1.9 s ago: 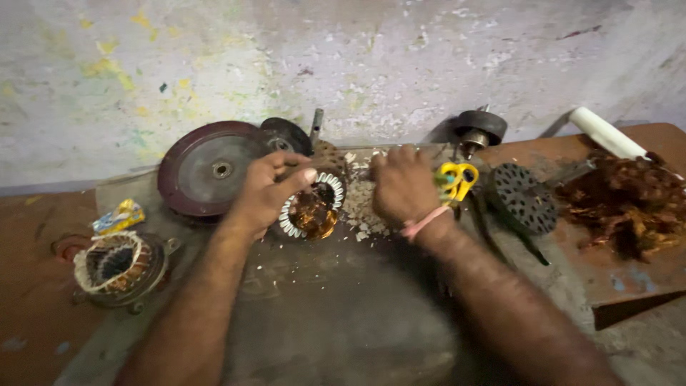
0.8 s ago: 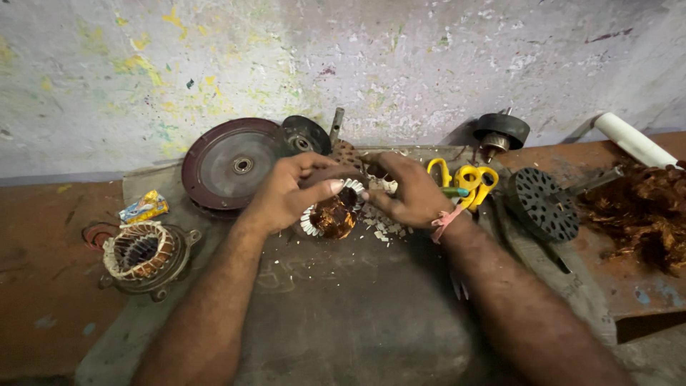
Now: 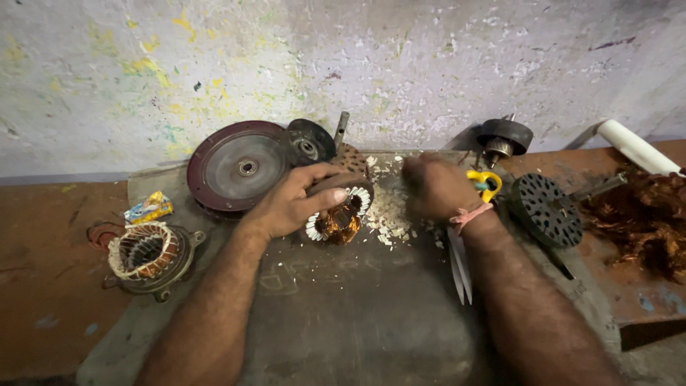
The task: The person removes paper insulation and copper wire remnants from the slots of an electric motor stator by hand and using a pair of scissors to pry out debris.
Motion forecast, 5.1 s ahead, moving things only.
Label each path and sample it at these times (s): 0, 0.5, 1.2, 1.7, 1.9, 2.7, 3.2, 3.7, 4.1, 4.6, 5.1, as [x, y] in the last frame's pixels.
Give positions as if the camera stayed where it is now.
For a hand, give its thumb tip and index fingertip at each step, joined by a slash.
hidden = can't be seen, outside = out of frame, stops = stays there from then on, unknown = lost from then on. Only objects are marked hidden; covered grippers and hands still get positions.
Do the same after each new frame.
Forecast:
motor stator with white slot insulation: [339, 207] [338, 206] [330, 201] [334, 198] stops
tangled bundle of copper wire: [340, 224] [340, 224] [325, 217] [330, 216] [357, 220] [378, 225] [378, 225] [378, 225] [378, 225] [363, 219] [363, 220]
left hand: [344, 198]/[356, 179] [344, 197]/[357, 179] [334, 183]/[329, 183] [337, 180]/[336, 170] [335, 179]/[327, 166] [327, 162]/[332, 162] [329, 161]/[335, 156] [325, 168]/[342, 155] [325, 170]/[339, 154] [318, 167]/[334, 147] [334, 174]/[323, 164]
right hand: [413, 195]/[410, 173] [371, 202]/[365, 174] [340, 258]/[362, 222] [340, 234]/[341, 208] [376, 233]/[363, 224] [355, 248]/[353, 189] [409, 168]/[400, 173] [433, 158]/[432, 152] [406, 150]/[423, 133] [373, 227]/[371, 216] [372, 232]/[374, 224]

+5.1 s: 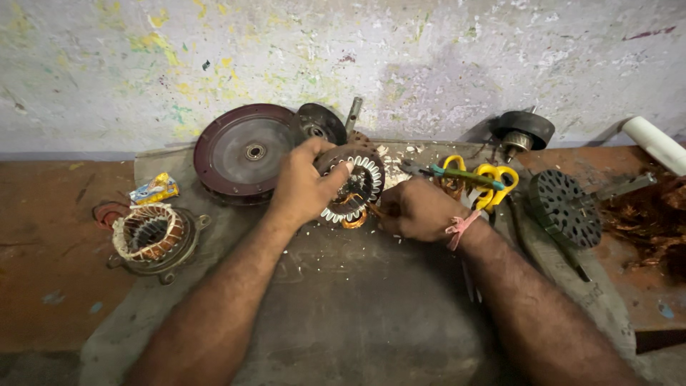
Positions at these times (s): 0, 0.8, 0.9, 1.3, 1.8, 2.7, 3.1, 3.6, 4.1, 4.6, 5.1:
left hand: [348, 164]/[338, 153] [345, 166]/[335, 157] [348, 167]/[333, 161] [338, 165]/[330, 160] [344, 166]/[333, 158] [353, 159]/[351, 136] [348, 149]/[340, 138] [344, 147]/[349, 141] [344, 150]/[343, 143] [351, 155]/[348, 144] [354, 157]/[351, 141]
right hand: [385, 225]/[387, 217] [388, 227]/[389, 220] [388, 228]/[390, 221] [388, 227]/[387, 219] [392, 227]/[392, 221] [400, 219]/[398, 205] [397, 214]/[417, 200] [365, 232]/[380, 204] [371, 221]/[393, 217] [376, 213]/[376, 209] [382, 192]/[392, 197]

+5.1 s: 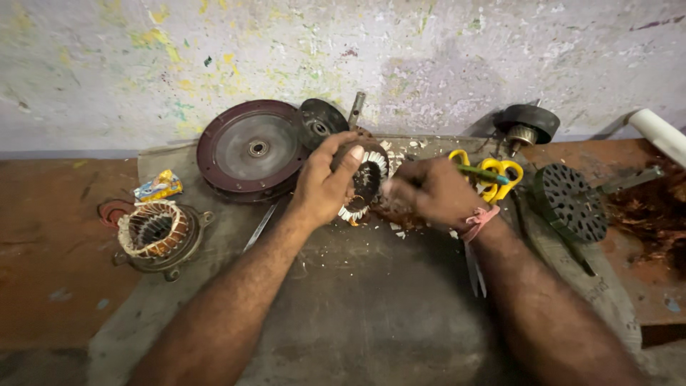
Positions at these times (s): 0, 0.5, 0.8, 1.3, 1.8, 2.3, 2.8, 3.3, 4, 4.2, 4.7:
left hand: [358, 152]/[355, 136] [364, 153]/[360, 136] [364, 154]/[362, 136] [369, 155]/[368, 136] [369, 157]/[367, 137] [367, 157]/[365, 136] [361, 161]/[358, 129] [363, 160]/[361, 130] [365, 162]/[367, 134] [364, 160]/[362, 133] [369, 165]/[366, 134]
right hand: [386, 187]/[397, 193] [379, 210]/[378, 205] [373, 211]/[372, 202] [369, 205]/[366, 199] [368, 199]/[374, 193] [367, 193]/[368, 190] [367, 203]/[368, 194] [369, 188]/[378, 188] [377, 213]/[384, 200] [375, 203]/[386, 192] [362, 197]/[369, 196]

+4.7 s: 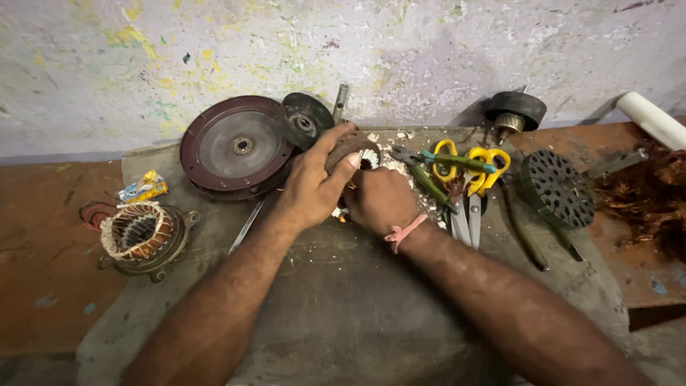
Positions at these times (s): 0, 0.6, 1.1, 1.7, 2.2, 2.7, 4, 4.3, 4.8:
tangled bundle of copper wire: [360, 180] [364, 177] [361, 178] [350, 185] [356, 190] [402, 155] hidden hidden [461, 144]
left hand: [353, 158]/[349, 126] [346, 152]/[350, 126] [348, 153]/[350, 126] [354, 157]/[353, 128] [352, 158]/[351, 129] [349, 156]/[350, 128] [347, 152]/[352, 129] [343, 148]/[349, 129] [337, 148]/[346, 133]
right hand: [349, 191]/[356, 189] [376, 184]/[378, 181] [359, 193]/[361, 179] [347, 195]/[353, 191] [359, 206]/[352, 193] [399, 168]/[396, 174] [483, 109]/[474, 103] [477, 128]/[465, 120] [453, 125]/[452, 114]

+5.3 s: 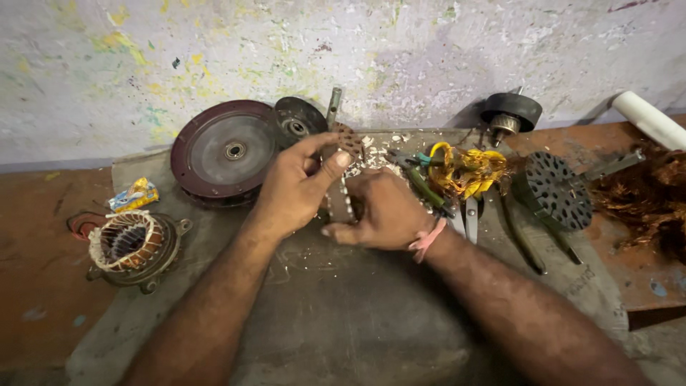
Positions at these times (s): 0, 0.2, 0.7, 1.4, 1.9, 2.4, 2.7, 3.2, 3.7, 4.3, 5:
motor stator with white slot insulation: [341, 193] [363, 188] [356, 185] [372, 201] [375, 204] [365, 199] [363, 200] [358, 202] [356, 194] stops
left hand: [347, 157]/[345, 136] [336, 149]/[324, 136] [338, 158]/[346, 152] [348, 185]/[345, 189] [356, 193]/[357, 181] [347, 173]/[351, 171] [357, 198]/[360, 186] [329, 151]/[335, 151] [341, 155]/[351, 151] [341, 157]/[348, 162] [333, 152]/[353, 159]
right hand: [332, 236]/[350, 210] [388, 215]/[381, 190] [381, 182]/[375, 159] [386, 175]/[371, 179] [381, 165]/[396, 188] [374, 152]/[382, 163] [369, 155]/[382, 165] [354, 161]/[374, 147] [388, 144]/[395, 136] [341, 205]/[351, 209] [340, 200]/[351, 201]

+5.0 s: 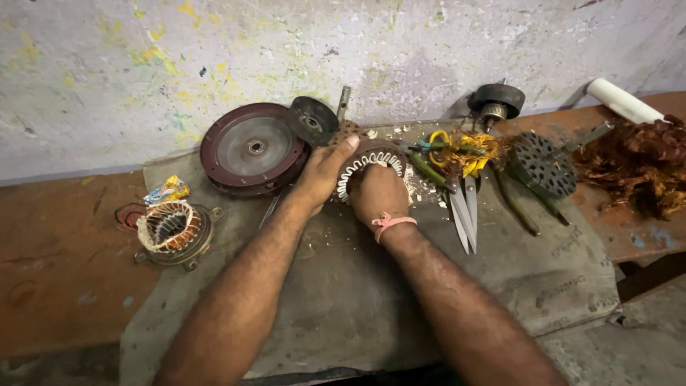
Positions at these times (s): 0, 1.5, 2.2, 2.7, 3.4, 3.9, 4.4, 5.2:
left hand: [350, 140]/[366, 147] [340, 137]/[344, 157] [341, 140]/[353, 146] [338, 137]/[346, 157] [341, 139]/[356, 146] [342, 139]/[355, 146] [342, 137]/[359, 144] [350, 138]/[362, 146]
right hand: [355, 184]/[365, 185] [382, 171]/[382, 173] [357, 193]/[367, 189] [373, 187]/[376, 185] [363, 192]/[372, 183] [379, 199]/[379, 182] [375, 202]/[369, 174] [363, 219]/[350, 188]

